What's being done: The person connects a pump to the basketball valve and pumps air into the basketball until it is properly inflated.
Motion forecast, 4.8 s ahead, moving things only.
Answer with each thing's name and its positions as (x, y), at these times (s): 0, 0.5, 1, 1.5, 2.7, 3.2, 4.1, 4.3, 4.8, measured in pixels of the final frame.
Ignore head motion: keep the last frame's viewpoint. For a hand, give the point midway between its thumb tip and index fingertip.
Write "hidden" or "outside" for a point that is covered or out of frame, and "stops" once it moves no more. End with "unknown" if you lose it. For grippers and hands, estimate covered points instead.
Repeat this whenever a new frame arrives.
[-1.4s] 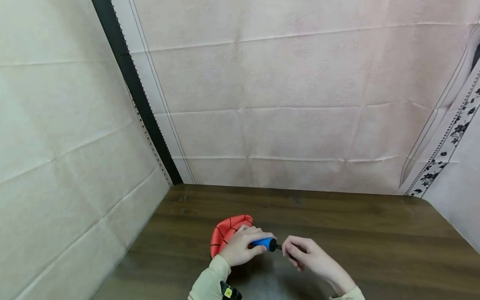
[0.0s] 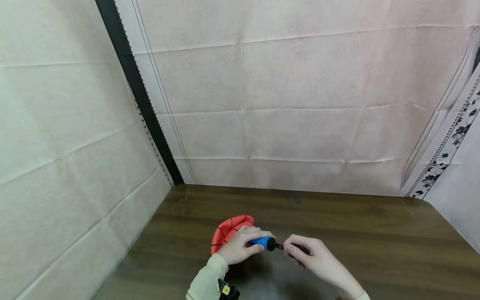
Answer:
right hand: (284, 250) (285, 247) (283, 254) (283, 248) (274, 254) (291, 250) (300, 249) (282, 250) (283, 249)

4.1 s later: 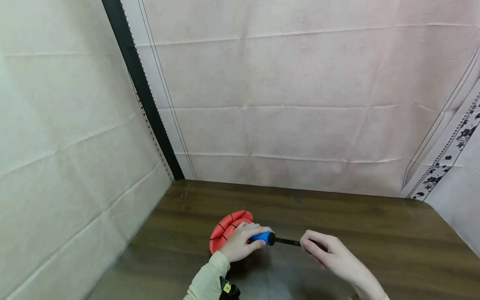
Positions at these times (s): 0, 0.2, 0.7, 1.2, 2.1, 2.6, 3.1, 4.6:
small orange basketball: (230, 230) (231, 230) (232, 231) (231, 230) (232, 230) (232, 233) (232, 234) (236, 239)
right hand: (300, 249) (282, 249) (283, 248) (290, 243) (271, 246) (285, 242) (276, 245) (275, 243)

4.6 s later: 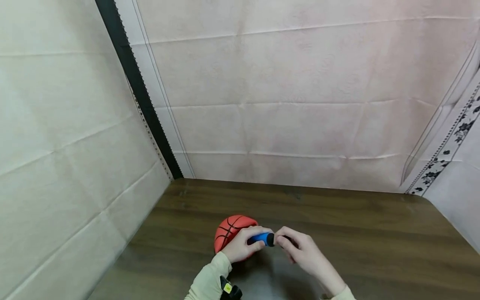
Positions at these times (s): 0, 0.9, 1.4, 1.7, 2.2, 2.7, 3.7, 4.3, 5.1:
right hand: (274, 240) (275, 239) (285, 237) (280, 235) (278, 237) (277, 235) (276, 240) (277, 237) (279, 242)

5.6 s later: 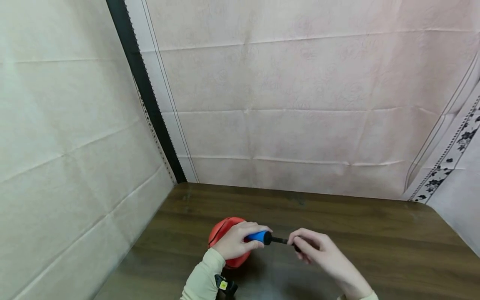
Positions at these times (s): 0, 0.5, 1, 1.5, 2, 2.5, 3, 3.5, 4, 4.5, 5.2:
blue and black hand pump: (263, 237) (268, 243) (258, 237) (261, 242) (261, 236) (266, 242) (265, 238) (271, 245) stops
left hand: (268, 238) (273, 246) (263, 239) (267, 242) (265, 237) (271, 244) (268, 237) (276, 245) stops
right hand: (289, 241) (275, 247) (291, 245) (270, 245) (290, 237) (272, 245) (298, 236) (277, 247) (303, 245) (275, 249) (278, 249)

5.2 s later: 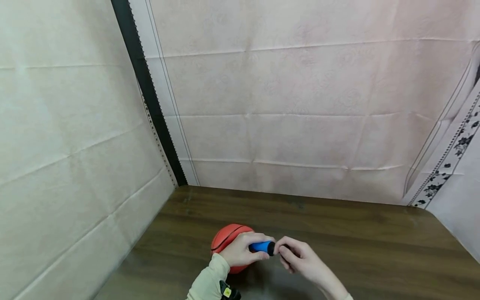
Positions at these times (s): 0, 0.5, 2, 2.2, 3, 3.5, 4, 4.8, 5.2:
right hand: (277, 250) (289, 248) (275, 246) (284, 243) (287, 242) (279, 244) (288, 242) (283, 240) (272, 241)

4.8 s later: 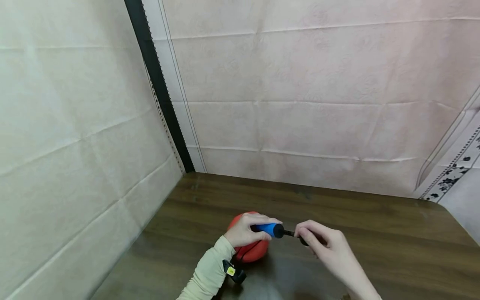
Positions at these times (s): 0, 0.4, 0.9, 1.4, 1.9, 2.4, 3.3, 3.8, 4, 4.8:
blue and black hand pump: (274, 230) (275, 232) (275, 231) (278, 230) (278, 224) (275, 223) (276, 222) (273, 220) (278, 224) (277, 220)
left hand: (276, 231) (277, 232) (276, 232) (279, 231) (280, 225) (275, 224) (276, 224) (274, 221) (279, 224) (277, 220)
right hand: (293, 232) (281, 231) (288, 230) (285, 227) (294, 223) (304, 225) (288, 224) (307, 223) (290, 224) (295, 221)

